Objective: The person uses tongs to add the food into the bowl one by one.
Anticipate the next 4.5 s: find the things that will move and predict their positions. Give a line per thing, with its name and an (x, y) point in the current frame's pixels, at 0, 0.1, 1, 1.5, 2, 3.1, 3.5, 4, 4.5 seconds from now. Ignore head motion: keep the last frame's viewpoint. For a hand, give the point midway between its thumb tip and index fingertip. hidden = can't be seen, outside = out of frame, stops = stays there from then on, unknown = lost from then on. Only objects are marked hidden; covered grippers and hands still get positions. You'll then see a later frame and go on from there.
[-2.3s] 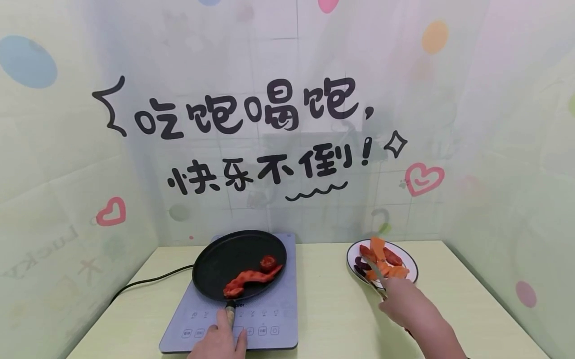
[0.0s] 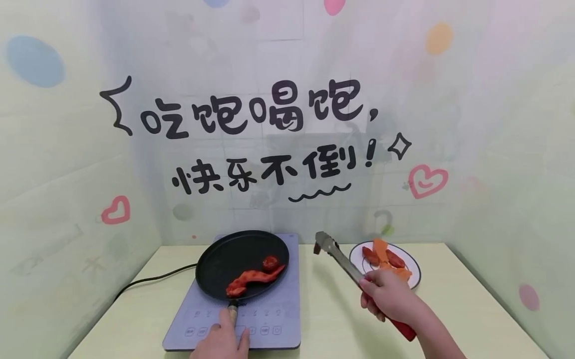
metal tongs with red handles: (358, 278) (350, 278) (329, 273) (334, 275) (351, 289) (394, 286) (419, 287) (422, 300) (425, 305)
dark purple curled food piece: (317, 248) (306, 246) (280, 256) stops
right hand: (348, 287) (342, 287) (323, 281) (326, 284) (345, 301) (390, 304) (417, 308) (423, 324) (425, 333)

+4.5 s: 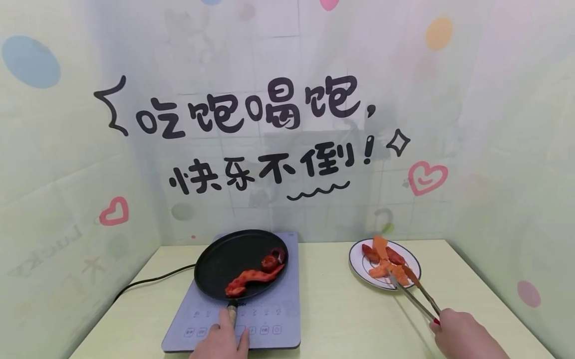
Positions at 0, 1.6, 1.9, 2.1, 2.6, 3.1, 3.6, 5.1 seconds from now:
metal tongs with red handles: (425, 303) (444, 304) (442, 301) (441, 298) (437, 292) (434, 286) (428, 285) (314, 254)
orange salmon slices: (401, 275) (413, 270) (412, 267) (412, 264) (410, 258) (409, 251) (401, 247) (286, 227)
right hand: (425, 331) (449, 327) unknown

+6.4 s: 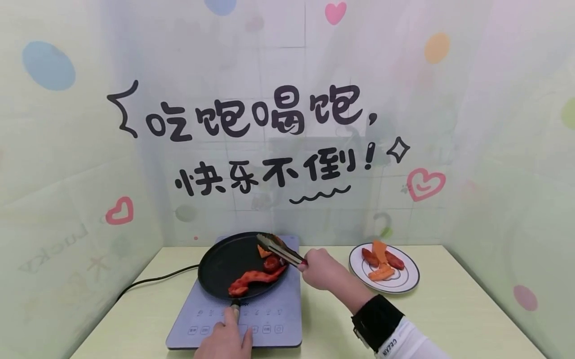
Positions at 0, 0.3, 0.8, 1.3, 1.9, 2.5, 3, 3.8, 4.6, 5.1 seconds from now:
metal tongs with red handles: (289, 256) (287, 257) (278, 260) (295, 263) (318, 280) (343, 265) (388, 252) (392, 279) (383, 280) (378, 273)
orange salmon slices: (267, 247) (266, 249) (256, 250) stops
right hand: (294, 271) (294, 274) (283, 276) (296, 279) (318, 298) (337, 278) (379, 265) (395, 290) (385, 295) (374, 296)

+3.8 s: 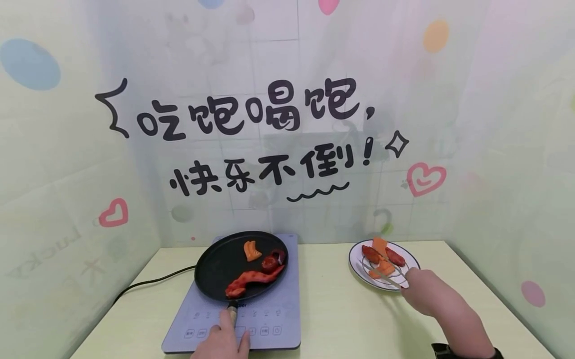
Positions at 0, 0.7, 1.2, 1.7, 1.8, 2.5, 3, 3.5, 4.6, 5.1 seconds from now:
metal tongs with red handles: (392, 278) (383, 279) (377, 272) (378, 272) (381, 274) (387, 264) (371, 262) (339, 267) (283, 301) (304, 285)
reddish-brown chicken wing: (370, 254) (370, 254) (368, 257) (368, 257) (368, 256) (375, 240) (334, 232) (295, 230) (256, 271) (253, 265)
right hand: (395, 289) (385, 295) (374, 295) (375, 296) (377, 292) (382, 284) (362, 274) (330, 276) (277, 309) (296, 298)

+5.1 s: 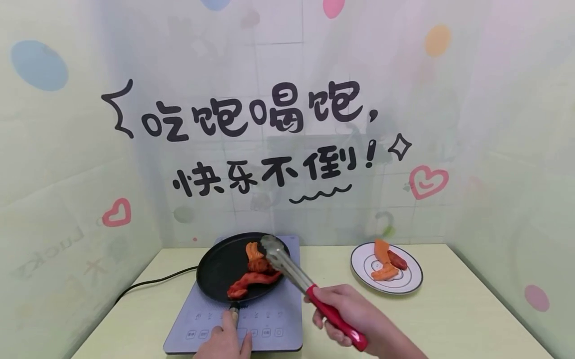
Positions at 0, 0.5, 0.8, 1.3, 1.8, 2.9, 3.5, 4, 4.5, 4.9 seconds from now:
metal tongs with red handles: (307, 287) (303, 297) (291, 299) (301, 287) (332, 284) (429, 281) (426, 285) (424, 287) (428, 284) (428, 283)
reddish-brown chicken wing: (258, 265) (258, 265) (245, 266) stops
right hand: (300, 300) (295, 307) (282, 310) (294, 297) (325, 290) (426, 298) unknown

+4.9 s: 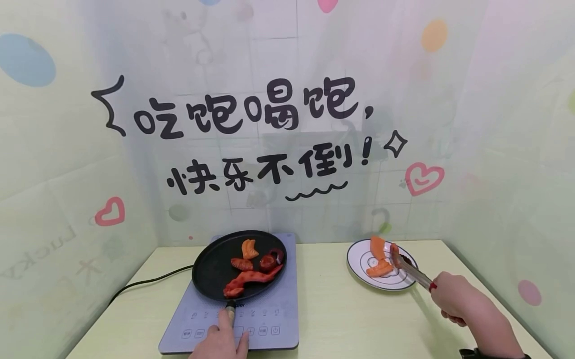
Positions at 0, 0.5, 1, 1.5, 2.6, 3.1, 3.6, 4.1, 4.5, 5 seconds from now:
metal tongs with red handles: (423, 279) (427, 273) (413, 261) (368, 270) (314, 311) (309, 317) (303, 315) (295, 305) (286, 310) (288, 300)
reddish-brown chicken wing: (242, 264) (242, 264) (242, 264) (242, 264) (242, 264) (242, 264) (242, 264) (242, 264) (242, 264) (229, 271)
reddish-brown chicken wing: (396, 254) (394, 241) (373, 216) (312, 217) (252, 269) (249, 273) (245, 268) (243, 261) (246, 266) (245, 274)
right hand: (427, 296) (426, 288) (413, 268) (366, 278) (317, 317) (311, 323) (304, 322) (295, 313) (286, 318) (286, 308)

